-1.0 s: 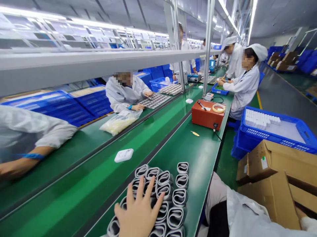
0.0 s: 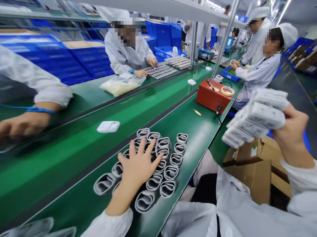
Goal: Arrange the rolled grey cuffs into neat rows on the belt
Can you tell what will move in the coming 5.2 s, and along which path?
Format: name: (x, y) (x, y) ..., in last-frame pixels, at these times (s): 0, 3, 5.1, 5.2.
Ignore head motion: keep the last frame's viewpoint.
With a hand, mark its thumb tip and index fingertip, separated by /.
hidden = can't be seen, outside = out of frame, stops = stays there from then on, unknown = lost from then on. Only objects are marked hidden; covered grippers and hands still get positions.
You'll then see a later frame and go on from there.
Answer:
bundle of rolled grey cuffs: (258, 117) (193, 125) stops
row of rolled grey cuffs: hidden (247, 127) (202, 109) (203, 109)
left hand: (159, 151)/(153, 139) (158, 152)/(150, 131) (198, 97)/(201, 103) (199, 98)/(202, 104)
right hand: (259, 112)/(269, 100) (250, 134)/(245, 117) (203, 119)/(210, 112) (204, 118)/(212, 110)

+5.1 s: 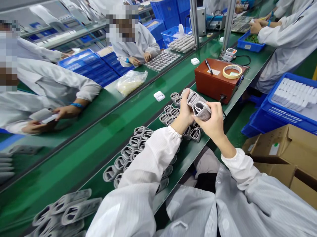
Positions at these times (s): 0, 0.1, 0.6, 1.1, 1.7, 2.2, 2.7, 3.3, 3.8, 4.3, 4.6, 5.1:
row of rolled grey cuffs: (194, 103) (195, 103) (193, 98) (193, 102) (186, 95) (191, 95) (189, 89) (188, 92) (191, 94) (200, 93) (200, 95) (198, 97)
single rolled grey cuff: (202, 111) (203, 111) (198, 122) (201, 134) (201, 124) (196, 121) (202, 113) (203, 125) (209, 106) (214, 100) (210, 105) (206, 107)
left hand: (189, 88)/(194, 94) (191, 88)/(194, 95) (187, 89)/(196, 88) (190, 93)/(199, 93) (176, 85)/(187, 84) (178, 88)/(191, 88) (181, 84)/(197, 88) (180, 83)/(191, 85) unknown
right hand: (194, 115)/(203, 105) (195, 114)/(205, 103) (200, 121)/(196, 119) (202, 130)/(194, 136) (196, 133)/(200, 116) (190, 128)/(202, 106) (198, 121)/(205, 112) (197, 120)/(203, 115) (199, 108)/(209, 99) (208, 103)/(213, 94) (208, 107)/(208, 99) (188, 131)/(181, 127)

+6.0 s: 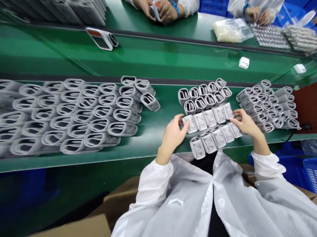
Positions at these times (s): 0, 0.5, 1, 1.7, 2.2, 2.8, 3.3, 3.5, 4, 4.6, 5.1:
row of five rolled grey cuffs: (203, 91) (203, 91) (200, 83) (204, 91) stops
left hand: (188, 122)/(184, 115) (199, 143)/(203, 125) (200, 145)/(198, 122) (180, 95)/(176, 90) (181, 93)/(177, 86) (179, 94)/(175, 86) (178, 94)/(175, 86) (179, 94)/(176, 86) (178, 94)/(176, 86) (177, 92)/(174, 85) (183, 96)/(175, 86)
right hand: (229, 119)/(233, 113) (221, 94)/(222, 93) (217, 79)/(216, 77) (222, 90)/(221, 86) (221, 90)/(221, 82) (220, 92)/(221, 82) (220, 92)/(220, 82) (220, 92)/(220, 82) (220, 91)/(220, 82) (218, 93)/(220, 85) (218, 94)/(221, 81)

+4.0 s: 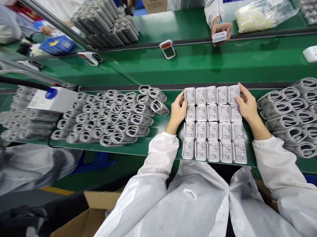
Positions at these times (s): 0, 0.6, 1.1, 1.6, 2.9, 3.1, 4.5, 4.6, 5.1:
right hand: (233, 96)/(236, 83) (233, 97)/(237, 86) (232, 99)/(237, 82) (231, 99)/(237, 85) (231, 100)/(236, 82) (231, 100)/(236, 82) (231, 102)/(235, 82) stops

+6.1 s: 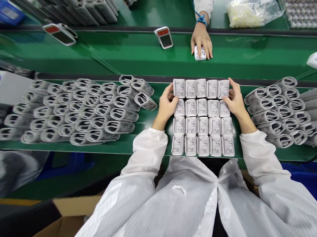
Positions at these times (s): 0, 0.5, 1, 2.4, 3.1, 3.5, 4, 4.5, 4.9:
left hand: (180, 96)/(174, 83) (180, 95)/(175, 83) (180, 96)/(175, 84) (171, 93)/(179, 97) (173, 92)/(179, 95) (176, 93)/(177, 97) (172, 91)/(177, 98) (174, 92)/(177, 97) (179, 94)/(179, 96)
right hand: (220, 97)/(227, 78) (219, 97)/(227, 77) (220, 96)/(227, 78) (231, 91)/(235, 103) (233, 89)/(237, 102) stops

